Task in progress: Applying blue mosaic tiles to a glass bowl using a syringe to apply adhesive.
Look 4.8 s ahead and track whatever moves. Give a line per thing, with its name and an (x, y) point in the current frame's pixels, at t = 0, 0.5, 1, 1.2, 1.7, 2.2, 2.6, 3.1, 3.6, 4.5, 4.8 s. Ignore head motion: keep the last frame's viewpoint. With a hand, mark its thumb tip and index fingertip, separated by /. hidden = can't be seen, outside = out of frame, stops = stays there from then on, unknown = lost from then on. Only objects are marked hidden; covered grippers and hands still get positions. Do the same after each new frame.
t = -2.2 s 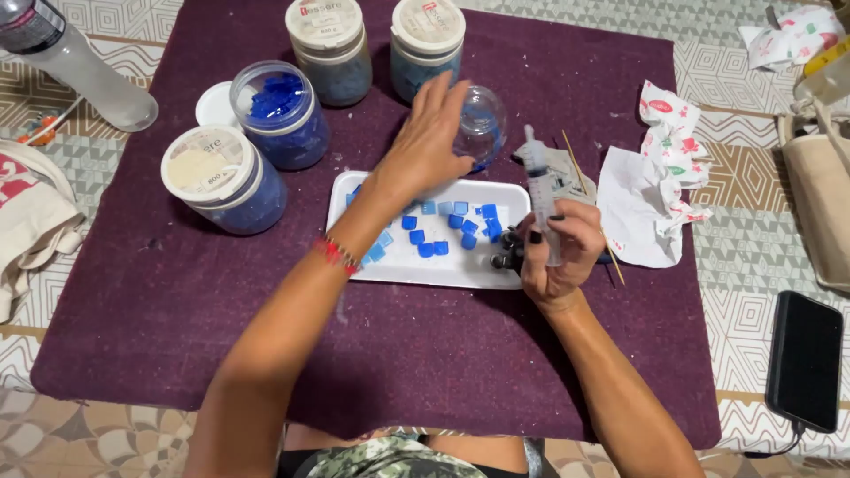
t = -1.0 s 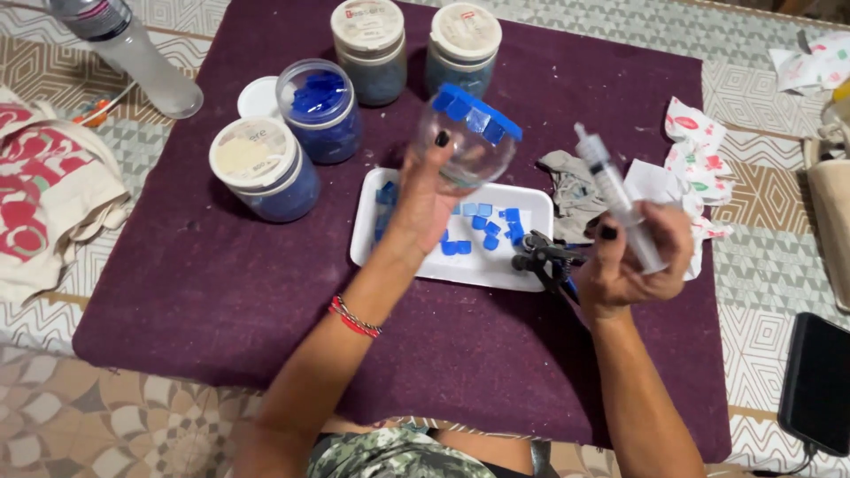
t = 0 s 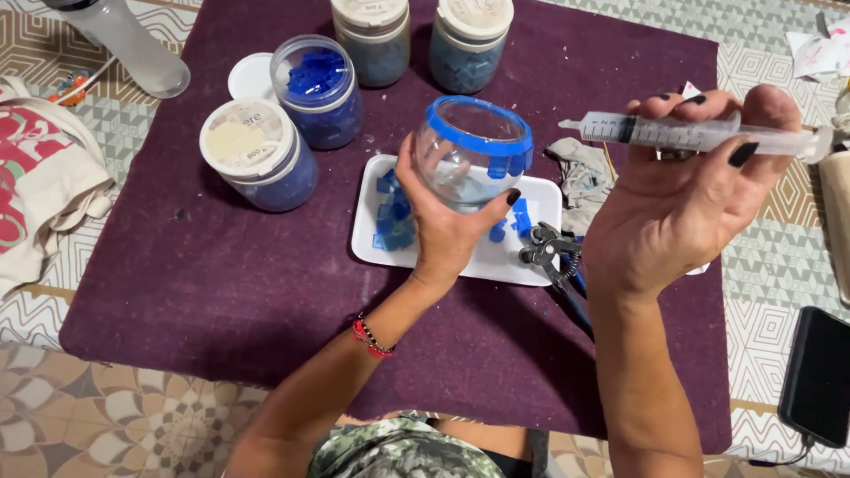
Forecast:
round glass bowl with blue tiled rim: (473, 151) (487, 154) (506, 162) (526, 184) (534, 188) (533, 187) (533, 187) (436, 119) (474, 138) (488, 153) (484, 151)
clear plastic syringe: (688, 135) (710, 148) (712, 172) (727, 191) (704, 197) (696, 194) (728, 180) (711, 117) (601, 120) (605, 118) (605, 113)
left hand: (510, 197)/(416, 137) (509, 204)/(447, 144) (498, 203)/(486, 179) (506, 223)/(532, 185) (511, 217)/(514, 196) (512, 218)/(514, 195) (504, 218)/(510, 201) (414, 171)/(417, 158) (456, 165)/(458, 132) (444, 168)/(473, 167) (442, 167)/(468, 165)
right hand: (726, 138)/(765, 105) (735, 151)/(774, 122) outside/(736, 193) outside/(768, 179) (816, 185)/(741, 172) (799, 180)/(738, 168) outside/(790, 153) (742, 121)/(722, 104) (591, 155)/(594, 147) (596, 155)/(569, 150) (599, 153)/(574, 173)

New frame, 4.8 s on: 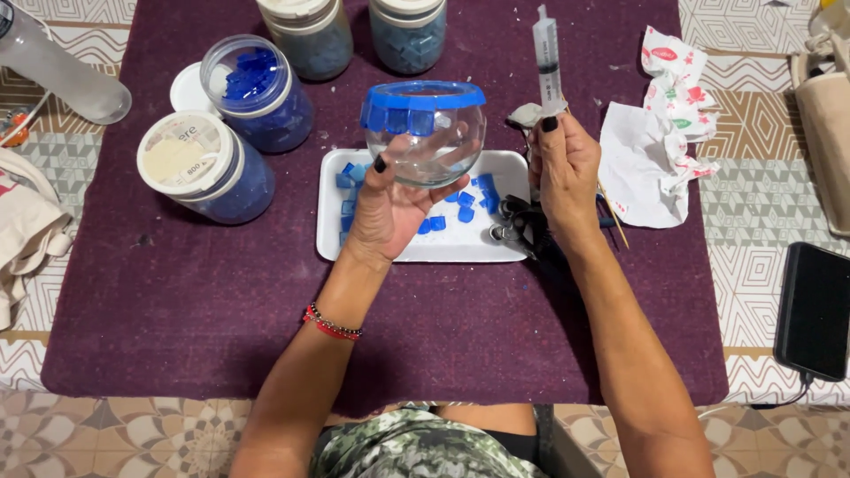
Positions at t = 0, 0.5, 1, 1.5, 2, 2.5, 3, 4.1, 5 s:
round glass bowl with blue tiled rim: (424, 133) (421, 139) (439, 145) (469, 160) (466, 160) (467, 161) (469, 161) (406, 122) (435, 135)
clear plastic syringe: (549, 74) (575, 74) (707, 94) (635, 143) (616, 140) (617, 139) (622, 141) (627, 52) (539, 131)
left hand: (381, 157)/(411, 150) (378, 162)/(433, 128) (391, 167)/(449, 142) (425, 193)/(454, 178) (426, 191)/(446, 176) (424, 187)/(445, 178) (427, 189)/(448, 181) (416, 174)/(403, 122) (464, 182)/(391, 131)
right hand: (548, 118)/(529, 141) (609, 108)/(621, 101) (845, 62)/(781, 79) (770, 123)/(740, 43) (716, 121)/(684, 73) (706, 118)/(680, 88) (719, 114)/(687, 90) (722, 18)/(681, 9) (564, 127)/(564, 122)

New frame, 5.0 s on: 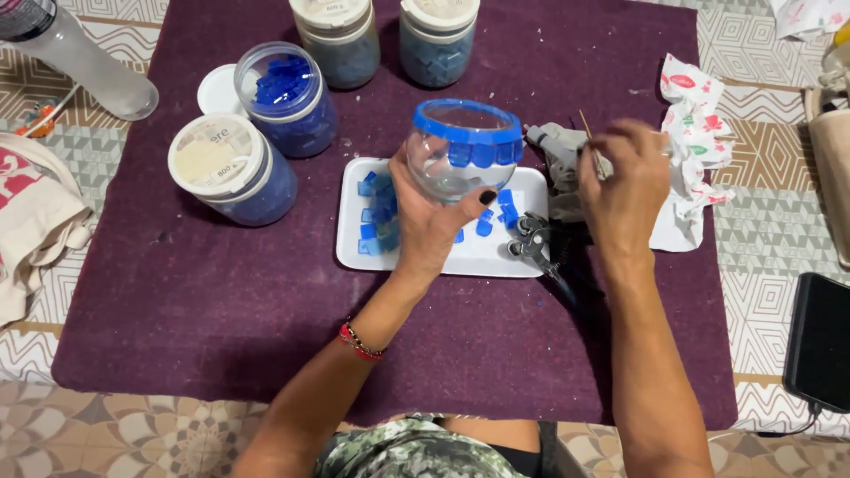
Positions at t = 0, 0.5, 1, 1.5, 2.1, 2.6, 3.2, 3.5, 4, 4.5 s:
round glass bowl with blue tiled rim: (464, 150) (485, 165) (487, 165) (487, 167) (492, 169) (492, 170) (495, 167) (500, 166) (437, 119) (430, 154)
left hand: (490, 198)/(419, 143) (520, 220)/(433, 147) (517, 218)/(441, 146) (521, 221)/(444, 148) (522, 225)/(453, 149) (520, 224)/(453, 151) (521, 224)/(466, 148) (463, 194)/(473, 146) (398, 152)/(424, 151) (421, 185)/(426, 150)
right hand: (587, 147)/(588, 143) (524, 203)/(536, 181) (519, 193)/(526, 177) (520, 191)/(523, 176) (540, 259)/(532, 214) (528, 244)/(521, 207) (563, 261)/(553, 211) (626, 191)/(615, 166) (491, 218)/(483, 211) (461, 243)/(458, 234)

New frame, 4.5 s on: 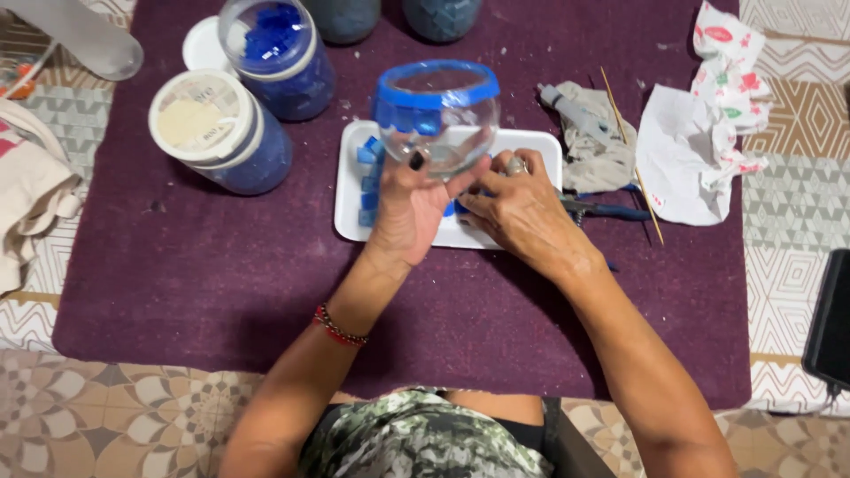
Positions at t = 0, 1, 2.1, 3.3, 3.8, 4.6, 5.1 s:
round glass bowl with blue tiled rim: (437, 117) (494, 158) stops
small blue square mosaic tile: hidden (520, 199) (526, 182) stops
left hand: (427, 152)/(433, 113) (492, 197)/(466, 143) (493, 200)/(465, 159) (484, 204)/(457, 169) (501, 197)/(475, 152) (489, 208)/(469, 153) (495, 207)/(474, 143)
right hand: (469, 215)/(466, 206) (547, 198)/(536, 217) (547, 181)/(542, 211) (538, 183)/(533, 192) stops

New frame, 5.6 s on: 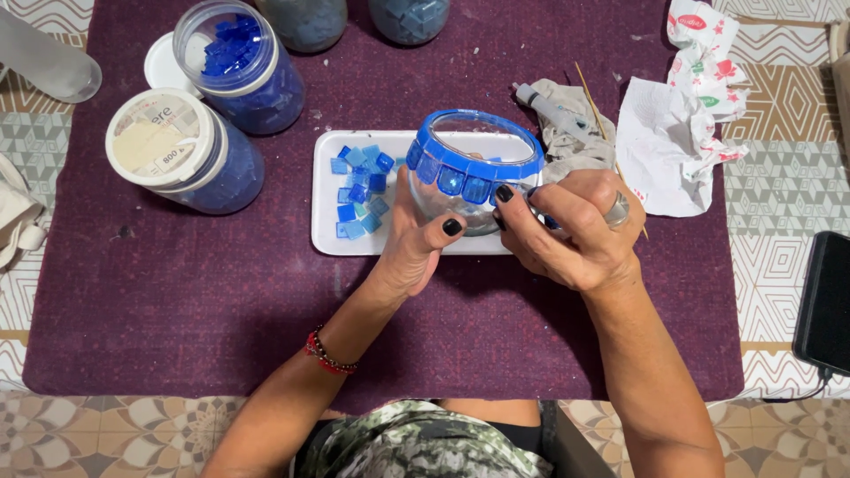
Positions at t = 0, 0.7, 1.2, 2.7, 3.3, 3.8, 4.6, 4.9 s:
round glass bowl with blue tiled rim: (473, 170) (473, 171) (470, 170) (474, 173) (475, 173) (476, 173) (456, 156) (468, 162)
small blue square mosaic tile: (499, 193) (497, 194) (492, 191) (498, 198) (497, 198) (499, 198) (460, 164) (468, 166)
left hand: (472, 220)/(446, 151) (471, 217)/(450, 146) (467, 210)/(448, 134) (472, 218)/(447, 136) (471, 221)/(445, 137) (472, 219)/(447, 137) (428, 205)/(432, 184) (440, 202)/(432, 197)
right hand: (511, 194)/(513, 207) (508, 233)/(510, 205) (511, 264)/(515, 221) (515, 208)/(512, 217) (513, 207)/(513, 219) (511, 210)/(512, 218) (572, 129)/(579, 100) (569, 136)/(568, 130)

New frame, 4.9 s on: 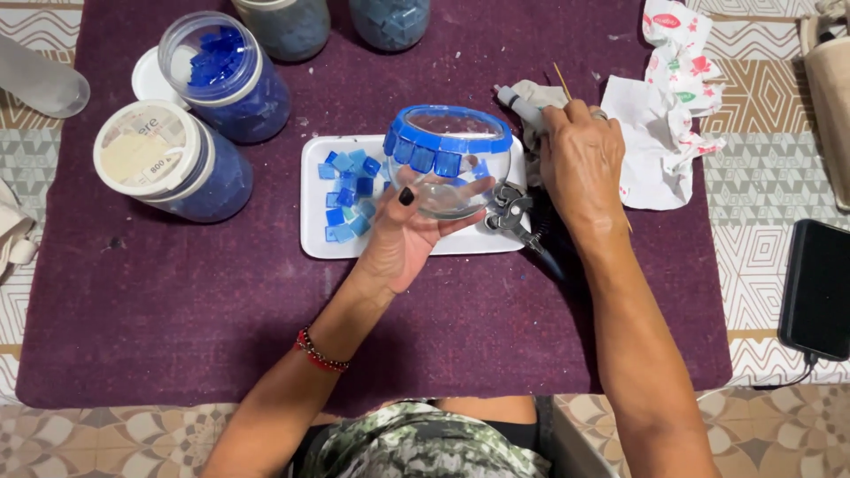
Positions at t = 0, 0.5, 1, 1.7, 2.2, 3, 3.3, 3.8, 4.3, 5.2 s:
clear plastic syringe: (534, 114) (633, 52) (643, 83) hidden (496, 141) (517, 144) (518, 143) hidden hidden hidden
left hand: (422, 200)/(415, 197) (422, 198)/(413, 196) (413, 197)/(410, 182) (430, 205)/(430, 194) (428, 204)/(438, 184) (424, 208)/(435, 188) (425, 206)/(441, 178) (422, 205)/(428, 188) stops
right hand: (550, 134)/(549, 129) (683, 80)/(707, 77) (812, 50)/(768, 46) (716, 110)/(669, 42) (700, 113)/(654, 108) (702, 120)/(657, 133) (707, 122)/(659, 130) (679, 115)/(656, 108) (671, 108)/(656, 106) (657, 111)/(646, 111)

